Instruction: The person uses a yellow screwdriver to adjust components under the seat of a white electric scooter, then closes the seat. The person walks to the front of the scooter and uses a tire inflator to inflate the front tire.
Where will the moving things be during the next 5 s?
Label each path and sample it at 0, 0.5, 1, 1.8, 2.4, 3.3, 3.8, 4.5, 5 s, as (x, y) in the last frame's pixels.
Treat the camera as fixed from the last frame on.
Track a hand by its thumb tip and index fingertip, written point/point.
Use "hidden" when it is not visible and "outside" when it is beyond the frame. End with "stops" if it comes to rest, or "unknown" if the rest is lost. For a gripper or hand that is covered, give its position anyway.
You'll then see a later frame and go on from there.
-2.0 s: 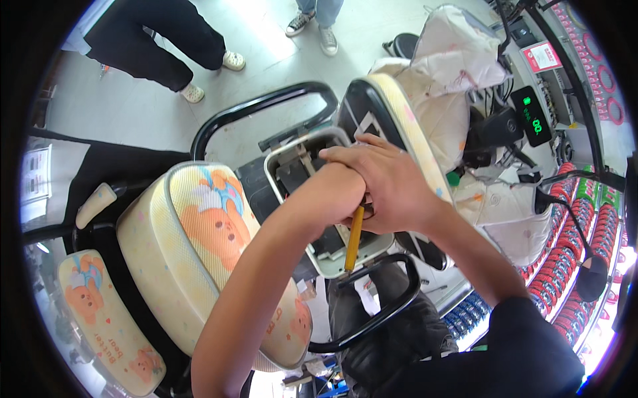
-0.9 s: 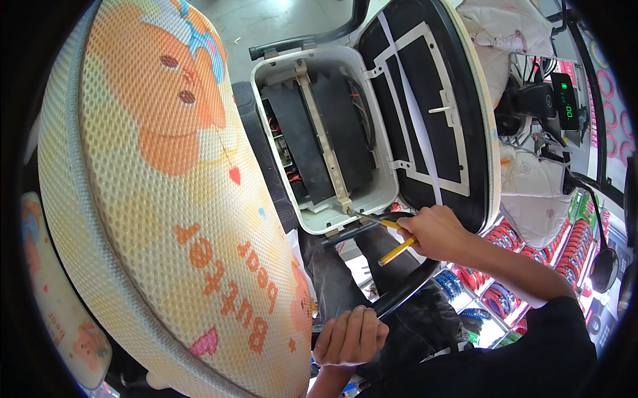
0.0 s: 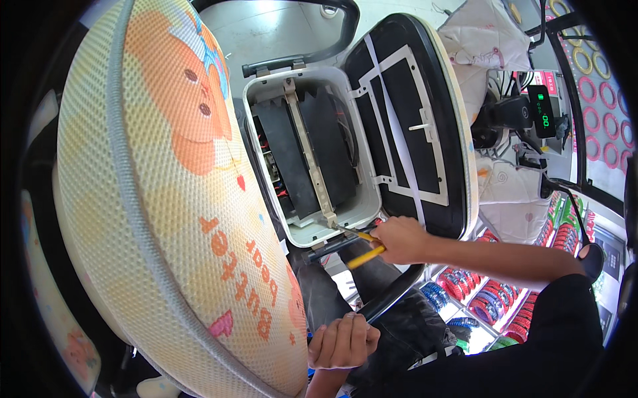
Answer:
yellow T-handle screwdriver: (370, 239) (366, 228) (375, 218) (525, 341) (262, 362) (188, 348) (382, 326) (334, 59) (321, 70)
left hand: (363, 323)/(353, 318) (356, 317)/(352, 315) (348, 315)/(348, 313) (492, 334)/(506, 323) (279, 374)/(272, 371) (281, 389)/(276, 384) (373, 359)/(367, 354) (390, 304)/(366, 300) (402, 302)/(375, 297)
right hand: (381, 250)/(382, 247) (363, 227)/(365, 231) (360, 209)/(361, 210) (552, 355)/(523, 336) (302, 173)/(317, 163) (306, 176)/(318, 162) (423, 201)/(359, 226) (351, 58)/(337, 56) (338, 67)/(327, 65)

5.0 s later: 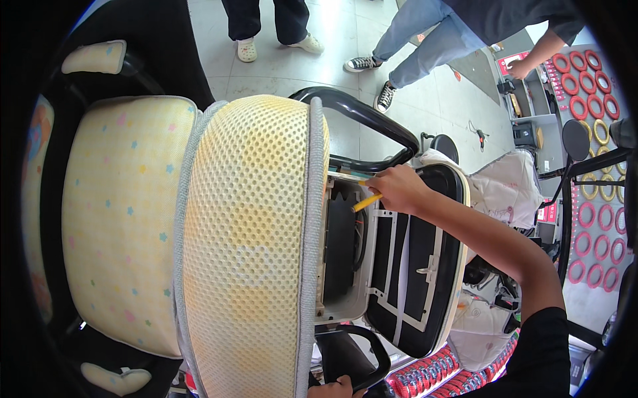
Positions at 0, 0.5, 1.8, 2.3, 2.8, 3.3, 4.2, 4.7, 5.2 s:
yellow T-handle screwdriver: (367, 189) (369, 191) (344, 159) (385, 255) (352, 332) (350, 334) (346, 327) (354, 306) (339, 318)
left hand: (365, 393)/(344, 385) (365, 394)/(344, 385) (359, 387)/(340, 384) (364, 387)/(339, 385) (366, 389)/(341, 387) (362, 387)/(340, 389) (355, 390)/(348, 396) (353, 360)/(343, 350) (326, 338)/(322, 337)
right hand: (382, 193)/(374, 187) (381, 189)/(379, 188) (351, 175)/(359, 167) (393, 265)/(391, 256) (367, 345)/(357, 336) (368, 343)/(366, 338) (352, 335)/(350, 328) (339, 308)/(334, 309) (348, 323)/(346, 316)

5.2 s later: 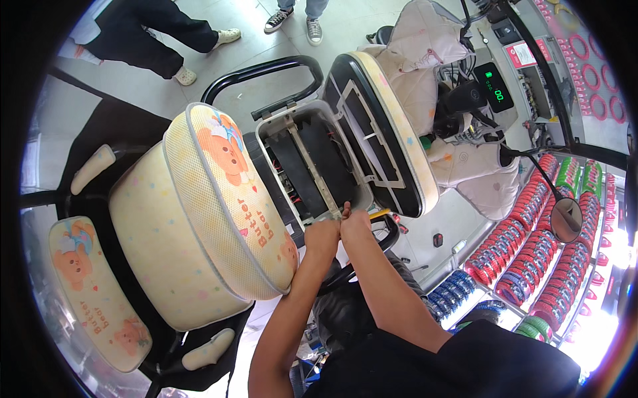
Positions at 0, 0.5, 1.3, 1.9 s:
yellow T-handle screwdriver: (344, 212) (367, 219) (366, 395) hidden
left hand: (337, 231)/(335, 232) (358, 260)/(354, 248) (320, 391)/(328, 384) (364, 369)/(367, 368)
right hand: (357, 214)/(354, 209) (368, 216)/(361, 217) (370, 243)/(363, 246) (328, 204)/(337, 197)

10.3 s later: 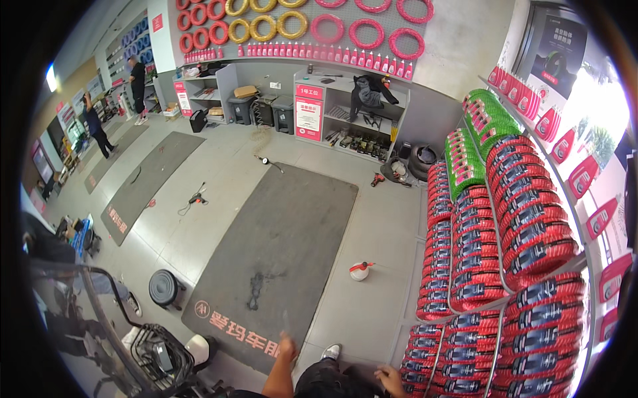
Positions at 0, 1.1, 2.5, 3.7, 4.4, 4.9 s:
yellow T-handle screwdriver: hidden (383, 157) (401, 139) hidden hidden hidden
left hand: (289, 333)/(298, 345) (299, 227)/(300, 232) (395, 141)/(394, 140) (346, 145)/(339, 151) (348, 160)/(347, 166) (357, 181)/(360, 188)
right hand: (380, 377)/(381, 372) (383, 159)/(382, 161) (396, 143)/(395, 143) (338, 146)/(337, 158) (336, 163)/(341, 173) (314, 176)/(310, 180)

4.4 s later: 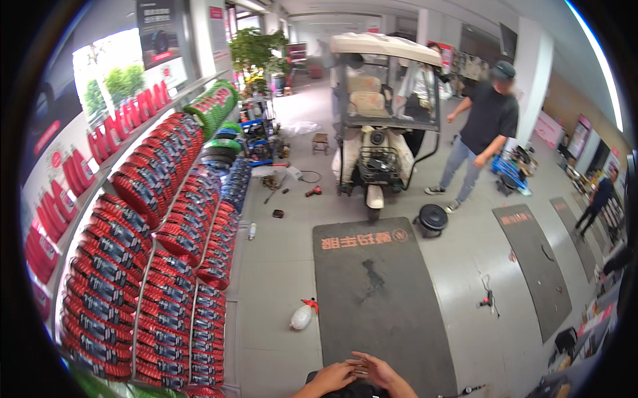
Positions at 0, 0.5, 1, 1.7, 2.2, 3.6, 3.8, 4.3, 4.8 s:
left hand: (354, 379)/(350, 374) (324, 356)/(318, 359) (297, 375)/(295, 377) (334, 315)/(328, 324) (341, 306)/(339, 314) (342, 290)/(345, 295) (336, 282)/(338, 286) (370, 221)/(368, 220) (382, 209)/(375, 205)
right hand: (365, 355)/(353, 354) (391, 346)/(395, 348) (413, 337)/(415, 340) (412, 346)/(414, 349) (417, 313)/(419, 318) (430, 300)/(432, 304) (419, 280)/(419, 283) (384, 222)/(389, 220) (380, 213)/(384, 211)

